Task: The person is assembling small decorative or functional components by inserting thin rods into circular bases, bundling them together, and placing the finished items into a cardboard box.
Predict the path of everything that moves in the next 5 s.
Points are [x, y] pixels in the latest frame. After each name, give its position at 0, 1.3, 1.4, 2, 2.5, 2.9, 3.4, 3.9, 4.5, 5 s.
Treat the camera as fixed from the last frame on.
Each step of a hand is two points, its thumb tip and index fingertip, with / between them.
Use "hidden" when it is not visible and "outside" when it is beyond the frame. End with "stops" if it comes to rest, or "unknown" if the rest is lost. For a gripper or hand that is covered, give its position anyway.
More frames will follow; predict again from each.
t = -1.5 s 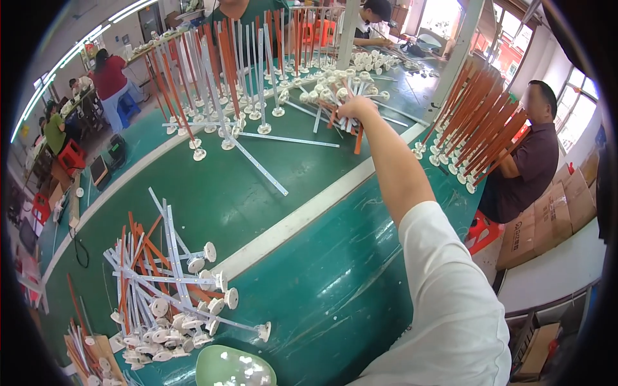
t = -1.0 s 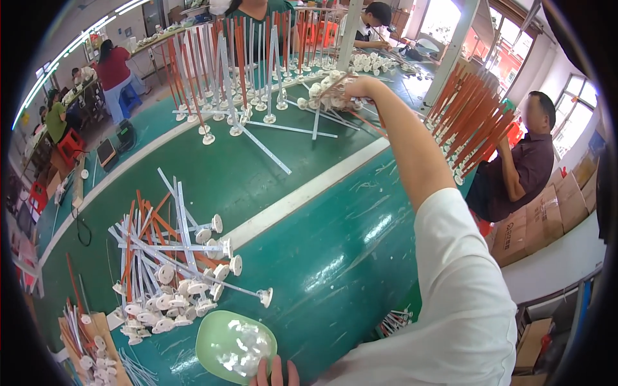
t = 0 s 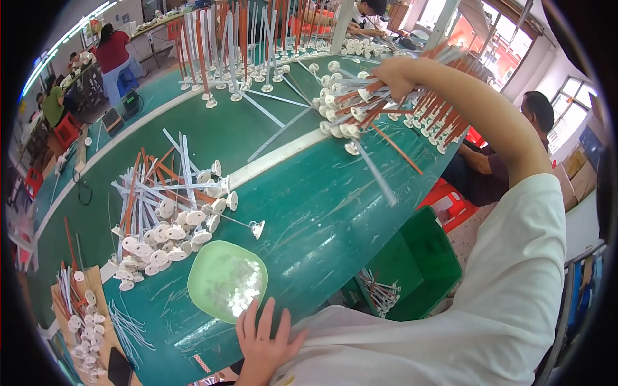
large bundle of orange and white rods with round bases: [372, 96] [370, 112] [372, 111] [380, 109] [374, 120] [381, 92] [433, 36] [148, 65] [67, 112] [80, 188]
orange rod with round white base: hidden hidden hidden hidden hidden hidden hidden [214, 101] [224, 125] [268, 97]
left hand: [301, 329]/[284, 316] [393, 100]/[380, 83] [393, 95]/[380, 78] [385, 108]/[376, 80] [390, 111]/[382, 98] [389, 57]/[374, 44] outside unknown
right hand: [396, 97]/[391, 86] [373, 78]/[371, 74] [374, 76]/[370, 71] [369, 100]/[380, 73] [408, 107]/[406, 92] [396, 197]/[398, 194] [319, 111]/[350, 79] [245, 138]/[246, 116] [269, 151]/[269, 131] [302, 155]/[310, 147]

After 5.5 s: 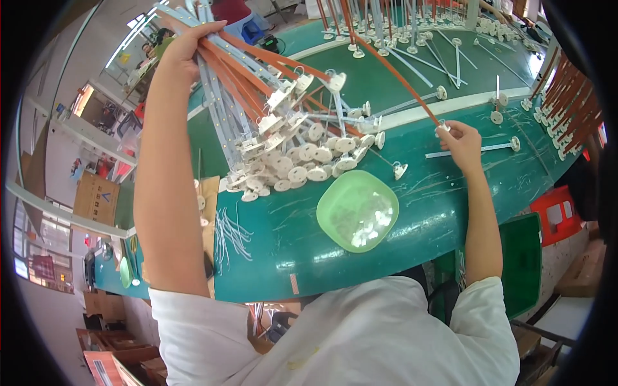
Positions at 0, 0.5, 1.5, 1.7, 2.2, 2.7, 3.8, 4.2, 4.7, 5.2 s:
large bundle of orange and white rods with round bases: [246, 92] [210, 122] [288, 131] [298, 127] stops
orange rod with round white base: [404, 82] [388, 105] [382, 104] [387, 103] [390, 106] hidden hidden hidden hidden hidden
white rod with round white base: [480, 149] [480, 149] [480, 149] [480, 149] [480, 149] [480, 149] [480, 149] [468, 148] [526, 135] [526, 128]
orange and white rod with round base: [497, 99] [497, 99] [497, 99] [497, 99] [497, 99] [497, 99] [497, 99] [497, 99] [497, 99] [508, 113]
left hand: [222, 23]/[217, 26] [165, 44]/[170, 42] [299, 89]/[297, 93] [308, 86]/[279, 98] [237, 110]/[223, 130] [224, 141]/[224, 145] [324, 293]/[309, 279] [320, 295]/[309, 280] stops
right hand: [439, 128]/[442, 125] [432, 138]/[436, 133] [425, 139]/[430, 132] [425, 140]/[431, 133] [424, 136]/[430, 129] [416, 131]/[414, 122] [414, 118]/[415, 114] [493, 175]/[485, 164] [519, 123]/[521, 136] [520, 105]/[520, 71]

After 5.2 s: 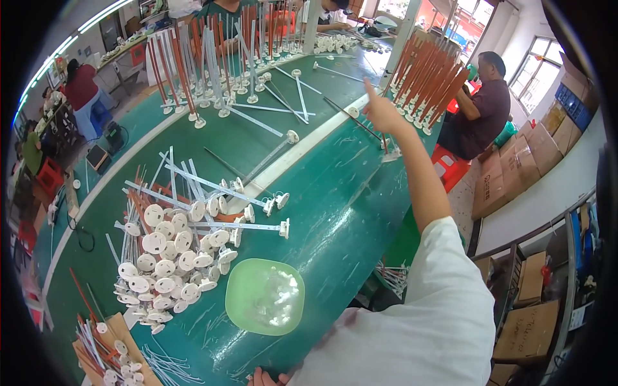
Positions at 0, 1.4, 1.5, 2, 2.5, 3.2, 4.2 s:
white rod with round white base: [383, 130] [360, 117] [357, 96] [343, 100] [348, 93] [312, 90] [200, 196]
orange and white rod with round base: [359, 124] [356, 118] [353, 92] [336, 94] [343, 89] [315, 94] [212, 205]
right hand: [371, 112]/[364, 80] [345, 110]/[349, 112] [352, 103]/[359, 103] [340, 106]/[345, 105] [340, 97]/[343, 90] [300, 75]/[302, 72] [186, 191]/[191, 171]

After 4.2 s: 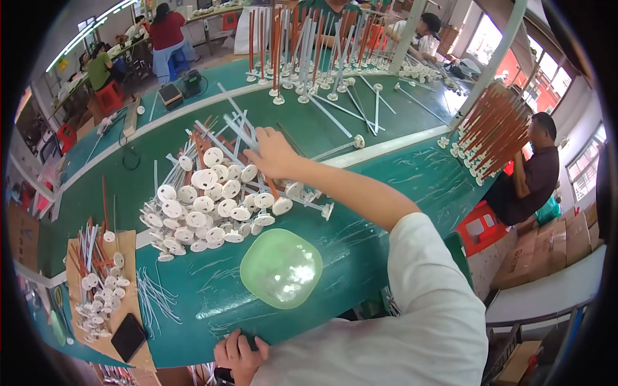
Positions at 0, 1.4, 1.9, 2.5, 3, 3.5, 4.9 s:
gray rod with round white base: [330, 152] [362, 166] [289, 146] hidden hidden hidden hidden
small bunch of white and orange rods with round bases: [362, 108] [362, 108] [362, 108] [362, 108] [361, 105] [354, 100] [391, 85]
left hand: [254, 340]/[241, 338] [256, 341]/[243, 338] [251, 336]/[243, 336] [236, 330]/[237, 337] [238, 329]/[239, 333] [239, 329]/[240, 332] [230, 339]/[215, 329]
right hand: [249, 151]/[260, 136] [414, 165]/[417, 166] [307, 170]/[311, 168] [352, 124]/[377, 106] [360, 124]/[364, 120] [356, 113]/[365, 110] [428, 76]/[428, 72]

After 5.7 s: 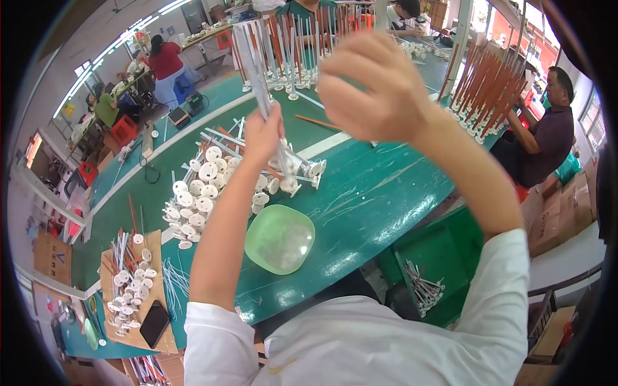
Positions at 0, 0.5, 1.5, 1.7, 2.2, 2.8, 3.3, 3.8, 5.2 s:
small bunch of white and orange rods with round bases: [268, 116] [252, 134] hidden hidden hidden hidden hidden hidden hidden
white and orange rod with round base: [408, 80] [408, 80] [408, 80] [406, 81] [391, 77] [363, 79] [375, 82] [366, 107] hidden
white rod with round white base: [362, 79] [362, 79] [362, 79] [362, 79] [362, 79] [354, 73] [362, 68] [363, 128] [341, 151]
left hand: [274, 102]/[276, 122] [244, 121]/[221, 121] [364, 279]/[380, 256] [364, 282]/[378, 260] [371, 280]/[377, 259] [371, 273]/[380, 250] [371, 264]/[383, 238] [368, 268]/[375, 252] [239, 303]/[232, 305]
right hand: [327, 92]/[328, 87] [265, 192]/[254, 159] [397, 79]/[395, 79] [396, 76]/[395, 75] [395, 77]/[394, 73] [359, 81]/[360, 78] [364, 75]/[368, 74] [354, 118]/[361, 107] [373, 142]/[374, 140]

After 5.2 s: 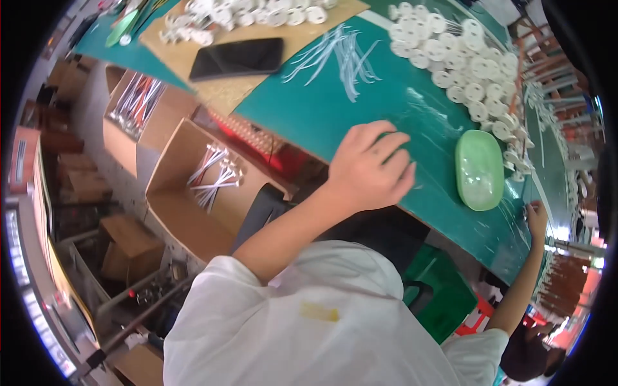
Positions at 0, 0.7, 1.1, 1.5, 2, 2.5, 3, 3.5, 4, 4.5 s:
white rod with round white base: [533, 188] [545, 218] [540, 223] [534, 218] [545, 177] [552, 194] stops
handful of orange and white rods with round bases: hidden hidden hidden [227, 1] [227, 1] [227, 1] outside outside outside hidden
left hand: [402, 161]/[399, 157] [294, 221]/[300, 204] [256, 238]/[283, 222] [254, 245]/[277, 227] [432, 124]/[439, 116] outside outside outside outside unknown
right hand: [529, 206]/[530, 205] [529, 241]/[527, 237] [529, 238]/[527, 236] [521, 239]/[518, 237] [510, 224]/[515, 228] [527, 243]/[529, 245] [513, 189]/[511, 190] [412, 39]/[417, 44] outside [236, 16]/outside

